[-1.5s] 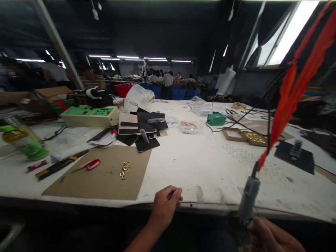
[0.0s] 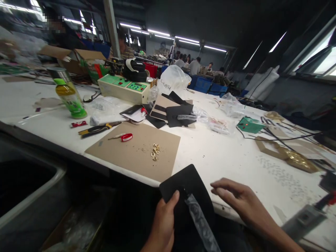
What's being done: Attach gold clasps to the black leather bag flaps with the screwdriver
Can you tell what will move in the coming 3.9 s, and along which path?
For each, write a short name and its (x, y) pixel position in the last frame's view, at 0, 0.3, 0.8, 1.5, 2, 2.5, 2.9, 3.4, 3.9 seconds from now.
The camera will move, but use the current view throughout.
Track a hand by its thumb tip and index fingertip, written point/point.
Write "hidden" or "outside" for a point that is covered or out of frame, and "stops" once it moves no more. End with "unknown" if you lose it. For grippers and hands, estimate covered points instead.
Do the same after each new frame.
black leather flap with wrapped handle: (188, 202) (181, 209) (176, 220) (192, 208) (216, 219) (232, 231) (232, 236) outside (219, 233)
small gold clasp: hidden hidden hidden (214, 212) (250, 226) (263, 232) outside outside hidden
left hand: (179, 189)/(180, 186) (171, 201)/(171, 200) (164, 202)/(164, 198) (200, 213)/(192, 200) (256, 248)/(232, 229) outside/(251, 233) outside/(230, 212) outside (230, 198)/(220, 187)
right hand: (213, 191)/(208, 191) (160, 161)/(159, 160) (160, 164)/(160, 163) (214, 213)/(212, 215) (252, 228)/(252, 233) outside/(277, 243) outside outside (233, 199)/(233, 202)

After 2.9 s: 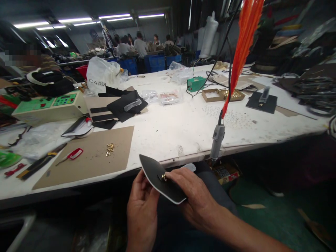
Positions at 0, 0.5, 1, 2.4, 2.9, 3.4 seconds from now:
black leather flap with wrapped handle: (162, 181) (170, 195) (170, 181) (172, 161) hidden hidden
small gold clasp: (164, 178) (172, 189) hidden hidden hidden hidden
left hand: (161, 182)/(149, 168) (165, 193)/(154, 187) (163, 156)/(160, 153) (165, 151)/(165, 147) unknown
right hand: (178, 192)/(165, 177) (180, 201)/(171, 191) (168, 155)/(170, 158) (258, 127)/(257, 125) (254, 125)/(254, 126) (254, 121)/(252, 124)

